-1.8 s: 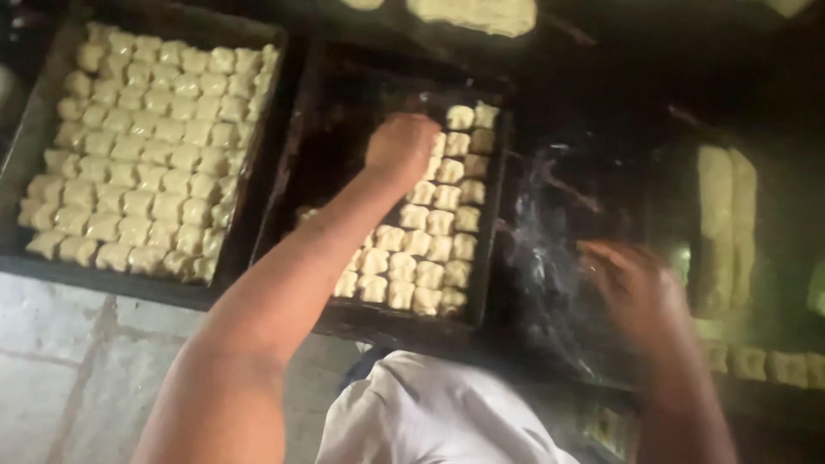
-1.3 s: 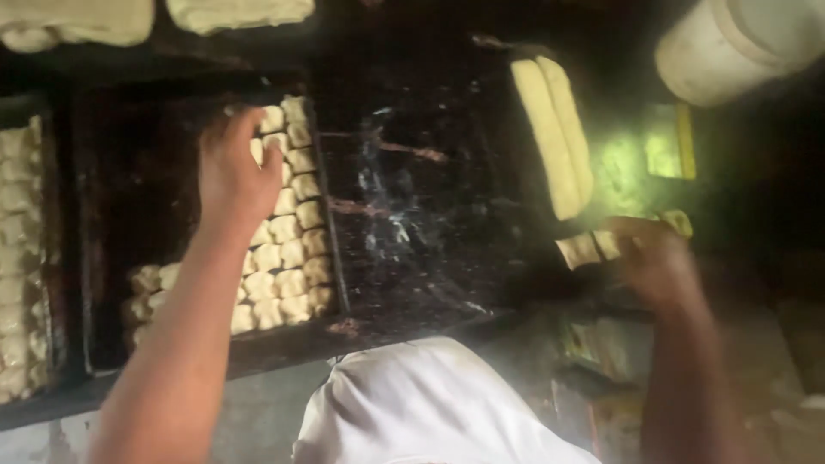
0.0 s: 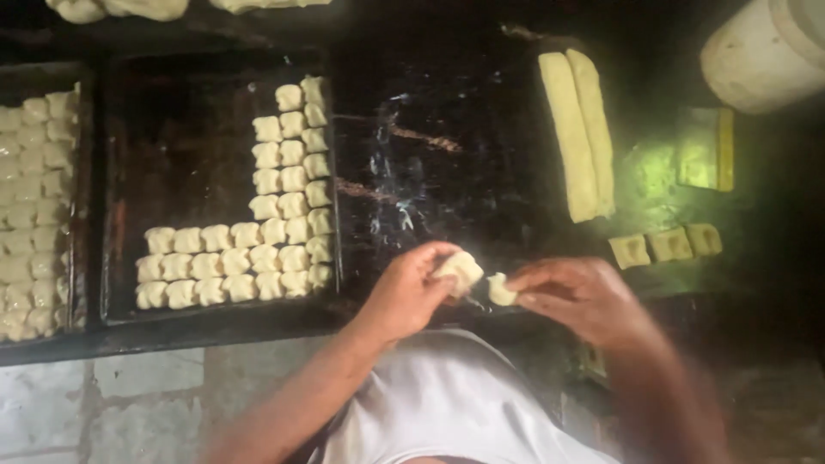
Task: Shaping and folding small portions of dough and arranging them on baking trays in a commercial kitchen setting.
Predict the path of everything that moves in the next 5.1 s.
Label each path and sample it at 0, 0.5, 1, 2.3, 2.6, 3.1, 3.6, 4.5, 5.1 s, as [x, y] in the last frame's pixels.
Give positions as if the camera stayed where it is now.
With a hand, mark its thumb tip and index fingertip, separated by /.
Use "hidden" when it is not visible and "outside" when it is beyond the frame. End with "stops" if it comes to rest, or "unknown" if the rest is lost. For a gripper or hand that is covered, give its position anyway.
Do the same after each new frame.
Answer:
small dough piece: [459, 271] [444, 264] [454, 270] [409, 234] [411, 232] [418, 242] [387, 223] [269, 113] [260, 108]
small dough piece: [629, 251] [629, 251] [629, 251] [629, 251] [629, 251] [629, 251] [629, 251] [617, 233] [610, 221]
left hand: [452, 276]/[461, 252] [450, 273]/[460, 270] [445, 270]/[447, 261] [407, 230]/[411, 209] [414, 235]/[418, 216] [376, 244]/[365, 193] [256, 276]/[251, 246] [207, 292]/[199, 274] [324, 264]/[326, 249]
right hand: [523, 305]/[512, 287] [463, 274]/[458, 259] [466, 254]/[461, 248] [455, 284]/[452, 227] [446, 262]/[441, 257] [429, 238]/[425, 231] [398, 238]/[393, 205] [283, 100]/[281, 97] [614, 220]/[606, 201]

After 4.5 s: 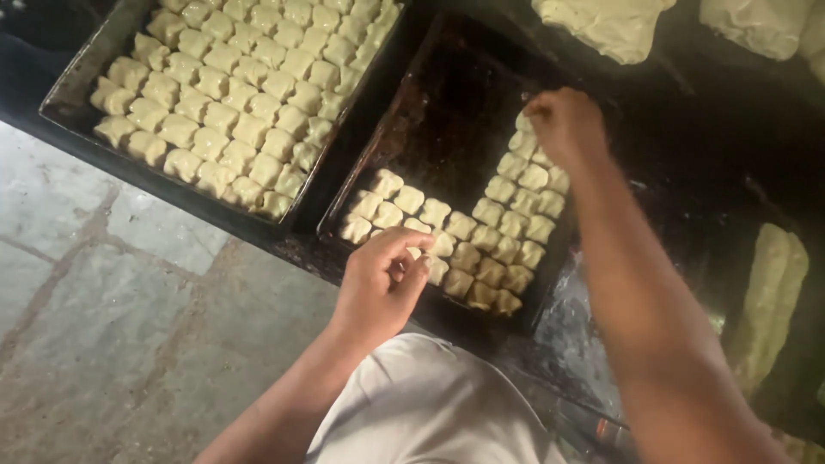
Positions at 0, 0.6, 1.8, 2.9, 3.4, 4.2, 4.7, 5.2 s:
small dough piece: [527, 121] [551, 129] stops
small dough piece: [756, 423] [750, 403] [602, 362] [622, 375] [656, 392] [612, 367] [584, 373] [630, 191]
left hand: [426, 260]/[431, 241] [530, 300]/[540, 287] [591, 353]/[594, 348] [617, 371]/[629, 361] [644, 410]/[665, 362] [600, 376]/[606, 332] [542, 315]/[547, 293] [472, 284]/[475, 269]
right hand: [535, 113]/[534, 110] [747, 405]/[751, 385] [706, 424]/[707, 429] [604, 402]/[616, 393] [647, 378]/[654, 368] [630, 390]/[633, 362] [605, 375]/[612, 352] [642, 204]/[653, 179]

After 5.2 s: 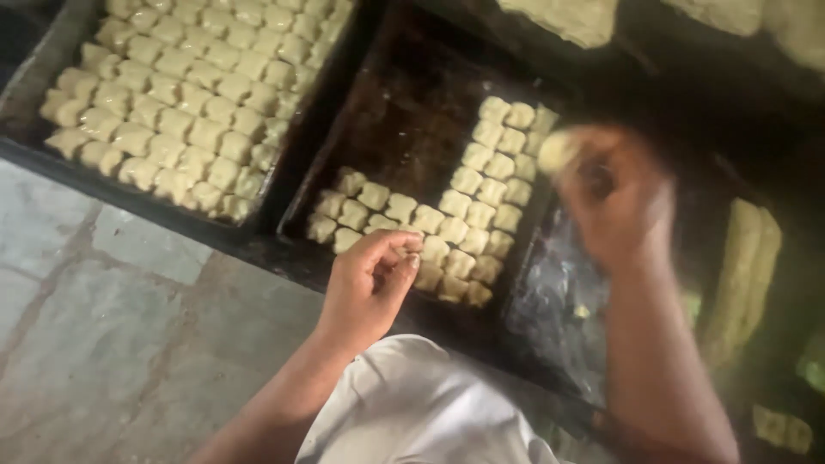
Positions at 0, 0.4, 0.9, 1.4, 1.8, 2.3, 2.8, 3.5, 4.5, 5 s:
small dough piece: [557, 152] [505, 90] stops
small dough piece: [770, 425] [770, 425] [770, 425] [750, 407] [640, 406] [635, 374] [630, 376] [600, 343] [540, 300] [535, 303]
left hand: [413, 259]/[415, 244] [362, 252]/[361, 237] [381, 261]/[382, 247] [499, 283]/[503, 271] [624, 405]/[635, 369] [615, 353]/[623, 357] [607, 376]/[587, 373] [585, 363]/[585, 312] [532, 302]/[536, 233] [427, 268]/[429, 232]
right hand: [571, 165]/[577, 138] [545, 91]/[536, 81] [548, 82]/[550, 75] [769, 396]/[769, 376] [655, 414]/[664, 405] [604, 382]/[626, 367] [634, 369]/[633, 360] [596, 333]/[590, 324] [558, 305]/[563, 285] [532, 314]/[532, 294]

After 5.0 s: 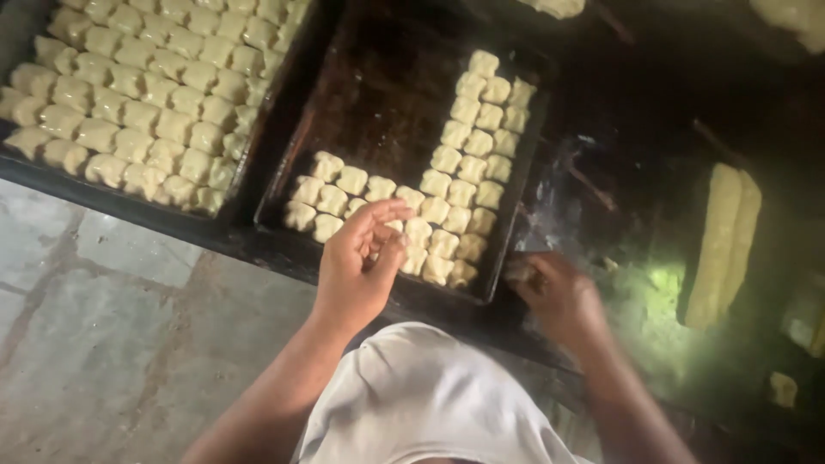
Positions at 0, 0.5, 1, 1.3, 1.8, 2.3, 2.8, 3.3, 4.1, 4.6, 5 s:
small dough piece: [518, 271] [608, 17] [514, 70] stops
small dough piece: [782, 389] [782, 389] [782, 389] [782, 389] [749, 406] [584, 314] [570, 314] [597, 317] [656, 340] [604, 316] [596, 320]
tiny dough scrap: [563, 277] [563, 277] [563, 277] [563, 277] [563, 277] [563, 277] [573, 345] hidden hidden hidden hidden
left hand: [405, 241]/[404, 205] [356, 231]/[361, 201] [390, 238]/[401, 212] [428, 249]/[443, 233] [531, 300]/[542, 287] [553, 310]/[557, 298] [538, 313]/[547, 298] [564, 302]/[579, 301] [613, 342]/[629, 330] [578, 319]/[583, 294] [577, 326]/[579, 301]
right hand: [516, 282]/[515, 262] [608, 47]/[646, 1] [544, 164]/[544, 140] [636, 259]/[635, 236] [744, 405]/[756, 422] [609, 284]/[615, 268] [549, 357]/[547, 350] [557, 347]/[588, 316] [643, 353]/[651, 348] [721, 351]/[731, 339] [716, 304]/[708, 297]

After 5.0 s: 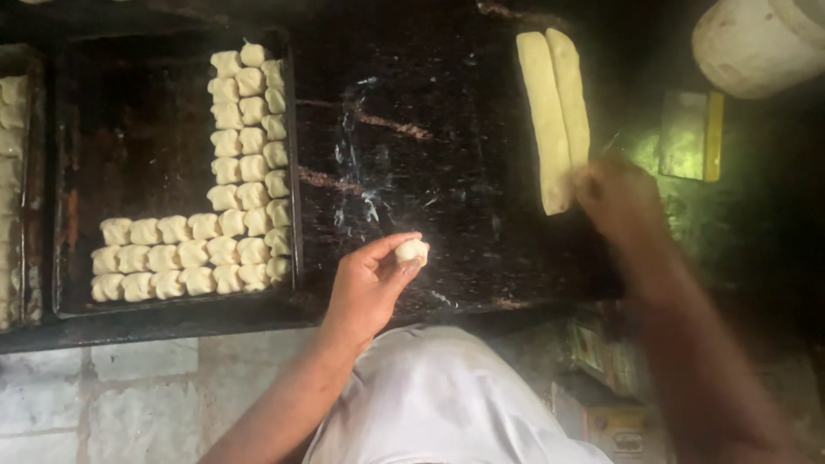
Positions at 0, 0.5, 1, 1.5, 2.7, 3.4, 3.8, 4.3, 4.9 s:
small dough piece: [411, 253] [414, 258] [378, 250] [390, 253] [222, 201] [240, 193] stops
long dough strip: [545, 122] [545, 122] [545, 122] [545, 122] [545, 122] [572, 132] [588, 172] [653, 244] [640, 247]
left hand: [420, 263]/[421, 238] [421, 265]/[430, 247] [396, 250]/[401, 237] [359, 242]/[320, 184] [231, 208]/[227, 184] [259, 196]/[239, 160] [524, 210]/[524, 167] [605, 258]/[610, 247] [614, 258]/[608, 251]
right hand: [585, 176]/[579, 172] [464, 275]/[446, 258] [424, 285]/[410, 273] [402, 243]/[401, 216] [323, 182]/[311, 165] [548, 46]/[551, 22] [615, 188]/[616, 145] [791, 258]/[816, 236] [695, 259]/[710, 223]

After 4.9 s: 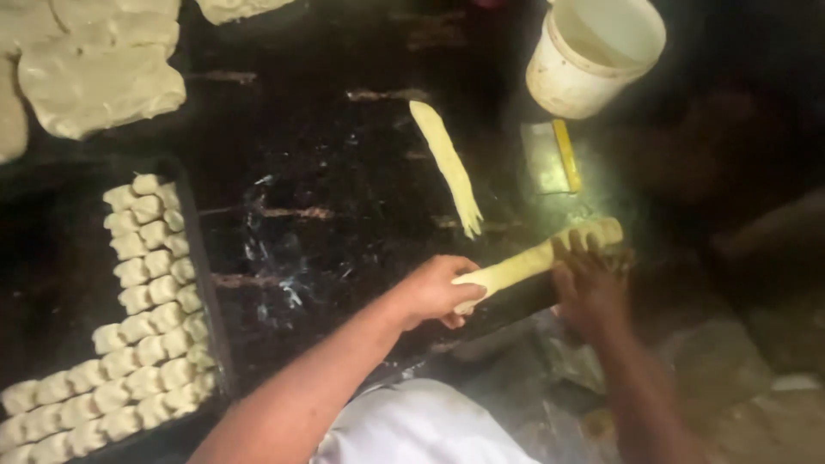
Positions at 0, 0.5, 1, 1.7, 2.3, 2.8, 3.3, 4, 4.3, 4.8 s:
long dough strip: [532, 262] [525, 254] [499, 256] [451, 282] [445, 274] [442, 283] [442, 283] [442, 283] [442, 283] hidden
yellow-handled dough scraper: [550, 157] [550, 157] [550, 157] [550, 157] [550, 157] [558, 148] [505, 201] [412, 294] [451, 279] [556, 230]
left hand: [489, 287]/[489, 280] [460, 284]/[464, 281] [420, 290]/[420, 281] [351, 334]/[342, 327] [315, 349]/[314, 323] [330, 341]/[323, 321] [332, 340]/[326, 322] [316, 335]/[318, 322] [325, 333]/[323, 321] [344, 323]/[337, 309]
right hand: [564, 266]/[566, 231] [521, 275]/[522, 245] [456, 299]/[454, 270] [372, 356]/[367, 324] [507, 270]/[502, 240] [561, 163]/[592, 126] unknown

